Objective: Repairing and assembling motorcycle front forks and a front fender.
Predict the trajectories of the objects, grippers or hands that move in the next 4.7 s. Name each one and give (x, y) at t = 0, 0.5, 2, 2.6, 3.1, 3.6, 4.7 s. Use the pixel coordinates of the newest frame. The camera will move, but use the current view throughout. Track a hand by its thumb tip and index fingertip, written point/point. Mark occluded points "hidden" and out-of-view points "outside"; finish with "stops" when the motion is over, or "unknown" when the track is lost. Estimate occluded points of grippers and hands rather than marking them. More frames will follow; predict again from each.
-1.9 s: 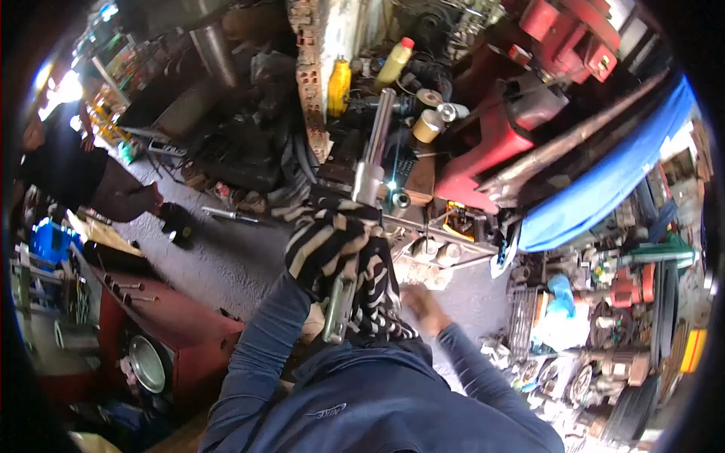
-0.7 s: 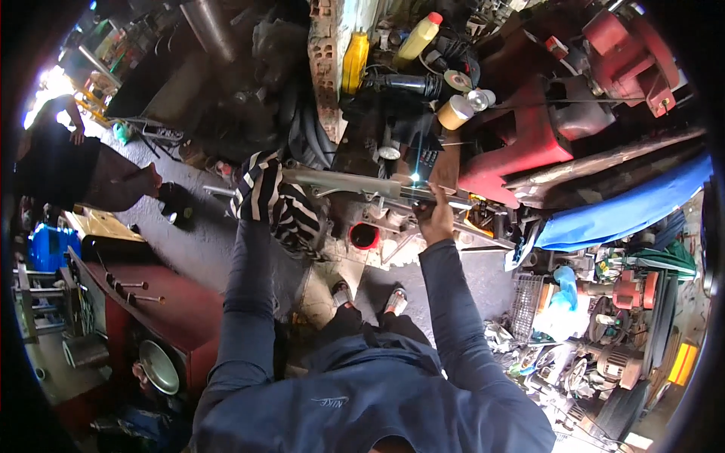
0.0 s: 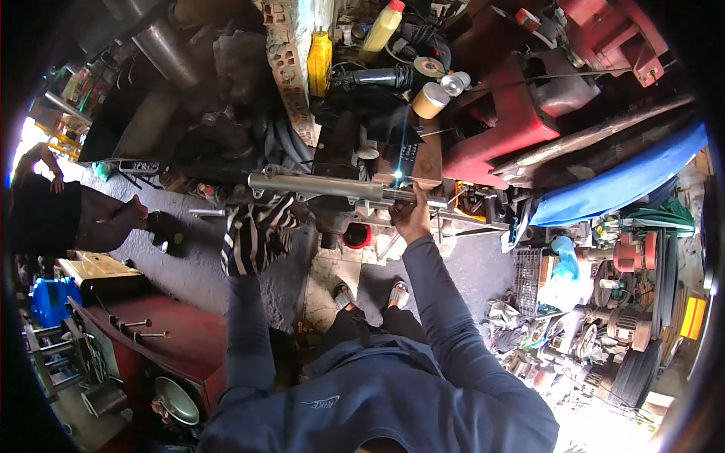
black and white striped rag: (258, 232) (298, 240) (320, 307) (410, 301) (454, 388) hidden hidden
black cloth: (362, 113) (362, 113) (362, 113) (362, 113) (368, 103) (295, 108) (434, 278)
black rubber seal ring: hidden hidden (508, 217) (473, 281) (464, 303) (455, 322) (486, 287)
left hand: (251, 221)/(249, 207) (302, 215)/(298, 197) (329, 302)/(328, 284) (407, 293)/(414, 283) (379, 104)/(372, 96) (293, 125)/(287, 101) (474, 296)/(487, 266)
right hand: (415, 184)/(408, 186) (411, 182)/(400, 183) (499, 218)/(504, 214) (480, 285)/(468, 277) (417, 402)/(425, 400) (447, 324)/(461, 319) (491, 286)/(483, 278)

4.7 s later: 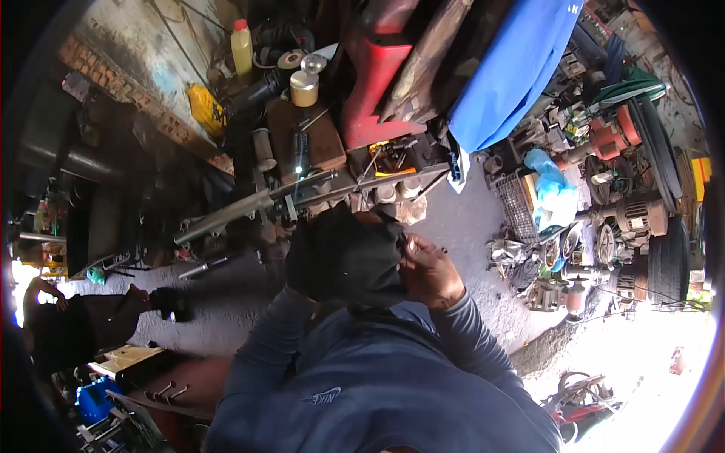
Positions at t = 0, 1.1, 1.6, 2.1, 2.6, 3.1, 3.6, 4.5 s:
black cloth: (346, 258) (339, 244) (358, 222) (373, 236) (373, 239) (362, 244) (359, 241) (330, 255)
black rubber seal ring: (402, 246) (405, 216) (408, 251) (410, 240) hidden hidden hidden (368, 227)
left hand: (387, 261)/(390, 224) (369, 239)/(382, 213) (368, 236)/(364, 201) (401, 250)/(408, 221) (413, 244)/(416, 212) (393, 250)/(393, 213) (356, 249)/(343, 225) (367, 253)/(354, 220)
right hand: (407, 243)/(396, 238) (418, 227)/(411, 219) (421, 256)/(411, 246) (404, 251)/(409, 236) (417, 244)/(416, 229) (400, 250)/(401, 234) (409, 237)/(406, 220) (375, 237)/(372, 218)

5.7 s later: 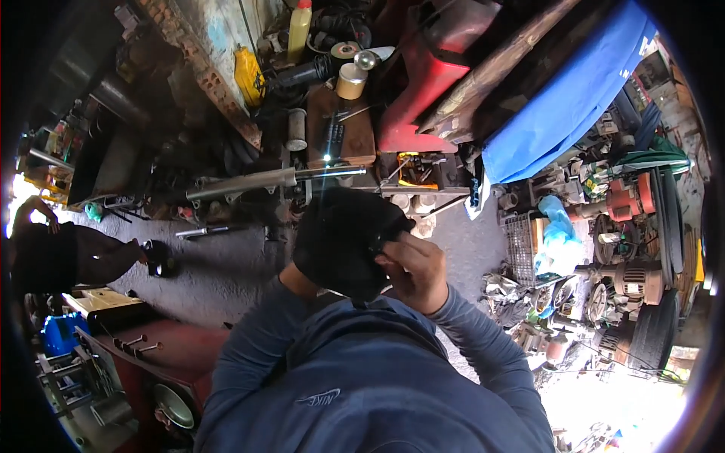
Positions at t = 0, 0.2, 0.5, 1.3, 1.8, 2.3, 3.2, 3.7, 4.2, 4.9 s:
silver fork leg with chrome tube: (275, 178) (275, 178) (275, 178) (275, 178) (275, 178) (275, 178) (277, 186) (260, 166) (201, 139) (233, 249)
black cloth: (347, 241) (347, 255) (346, 224) (386, 264) (366, 245) (309, 103) (284, 117) stops
black rubber seal ring: (377, 246) (380, 247) (408, 240) (417, 216) hidden hidden (371, 183) (362, 126) (204, 122) (242, 241)
metal cylindrical seal driver: hidden hidden hidden hidden hidden (334, 164) (334, 164) (334, 164) (334, 164) (361, 196)
left hand: (381, 252)/(383, 210) (385, 269)/(396, 224) (395, 240)/(389, 213) (415, 223)/(408, 212) (348, 162)/(352, 157) (285, 22)/(285, 22) (262, 203)/(266, 173) (247, 180)/(246, 160) (226, 155)/(220, 151) (236, 267)/(232, 255)
right hand: (380, 254)/(387, 248) (382, 267)/(388, 257) (400, 253)/(407, 244) (418, 232)/(415, 209) (401, 264)/(401, 251) (416, 176)/(421, 169) (375, 180)/(379, 173) (366, 131)/(364, 116) (337, 127)/(357, 106) (350, 196)/(369, 190)

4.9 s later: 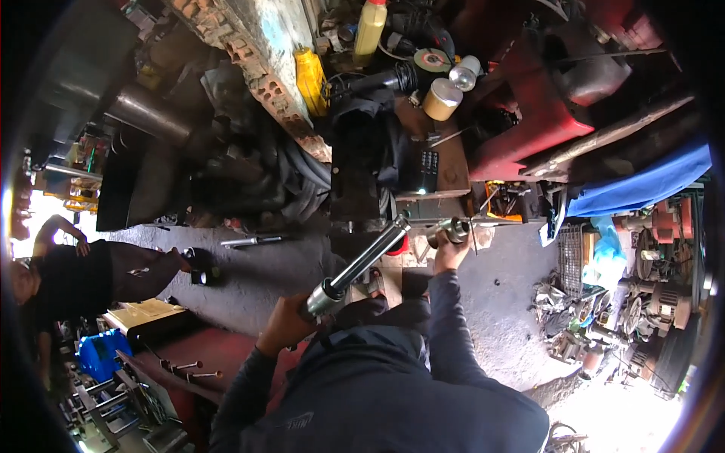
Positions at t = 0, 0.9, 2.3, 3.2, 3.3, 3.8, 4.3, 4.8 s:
silver fork leg with chrome tube: (323, 300) (374, 293) (388, 281) (240, 273) (235, 267) (239, 263) (241, 268) (240, 262)
black rubber seal ring: (332, 289) (393, 279) hidden hidden hidden hidden hidden hidden
metal cylindrical seal driver: (454, 232) (414, 267) (430, 264) hidden hidden outside hidden hidden
left hand: (328, 320)/(319, 305) (377, 316)/(373, 301) (384, 304)/(384, 286) (257, 280)/(253, 282) (252, 274)/(249, 277) (248, 271)/(249, 256) (255, 274)/(251, 257) (255, 272)/(252, 270)
right hand: (437, 227)/(456, 219) (460, 249)/(429, 230) (469, 243)/(444, 235) unknown

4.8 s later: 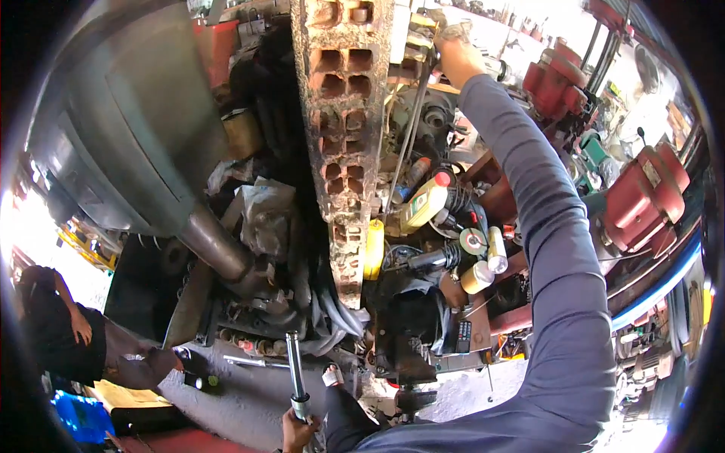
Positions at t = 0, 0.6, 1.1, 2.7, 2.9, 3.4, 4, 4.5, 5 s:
silver fork leg with chrome tube: (301, 409) (311, 427) outside outside outside outside (399, 441) outside outside
black keypad phone with flashlight: (463, 335) (463, 335) (460, 325) outside outside hidden hidden hidden hidden
left hand: (316, 418)/(312, 416) (330, 435)/(326, 438) outside outside outside outside outside outside outside
right hand: (439, 62)/(438, 46) (475, 339)/(466, 330) (471, 336)/(459, 317) outside outside outside (431, 446)/(424, 445) outside outside

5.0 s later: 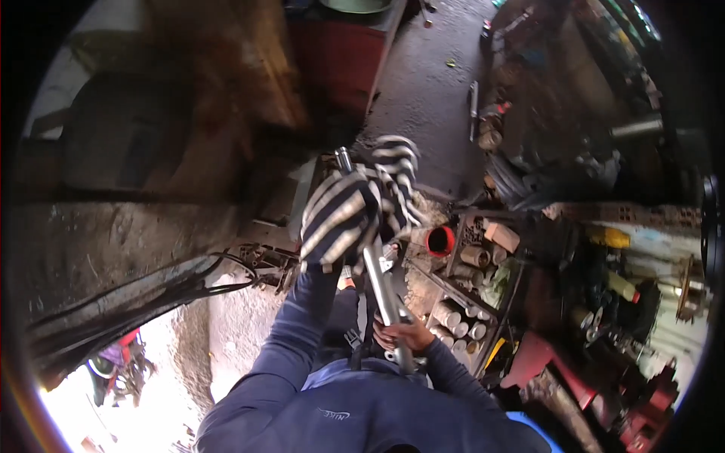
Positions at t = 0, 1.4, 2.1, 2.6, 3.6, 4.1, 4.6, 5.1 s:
silver fork leg with chrome tube: (372, 258) (495, 41) (503, 14) (490, 54) (514, 66) (505, 44) (466, 64) (474, 41)
black and white striped rag: (357, 206) (471, 47) (472, 22) (419, 94) (389, 113) (240, 48) stops
silver fork leg with chrome tube: (473, 110) (473, 110) (473, 110) (473, 110) (473, 110) (473, 110) (490, 131) (483, 91)
left hand: (395, 202)/(401, 177) (500, 30)/(499, 26) (500, 10)/(501, 9) (457, 76)/(457, 74) (375, 36)/(366, 41) (498, 60)/(476, 53) (461, 72)/(456, 74) (486, 51)/(482, 53)
right hand: (386, 333)/(382, 323) (483, 71)/(474, 70) (531, 82)/(523, 84) (504, 37)/(504, 42) (527, 49)/(527, 53) (506, 33)/(503, 39) (460, 145)/(464, 146) (476, 98)/(479, 101)

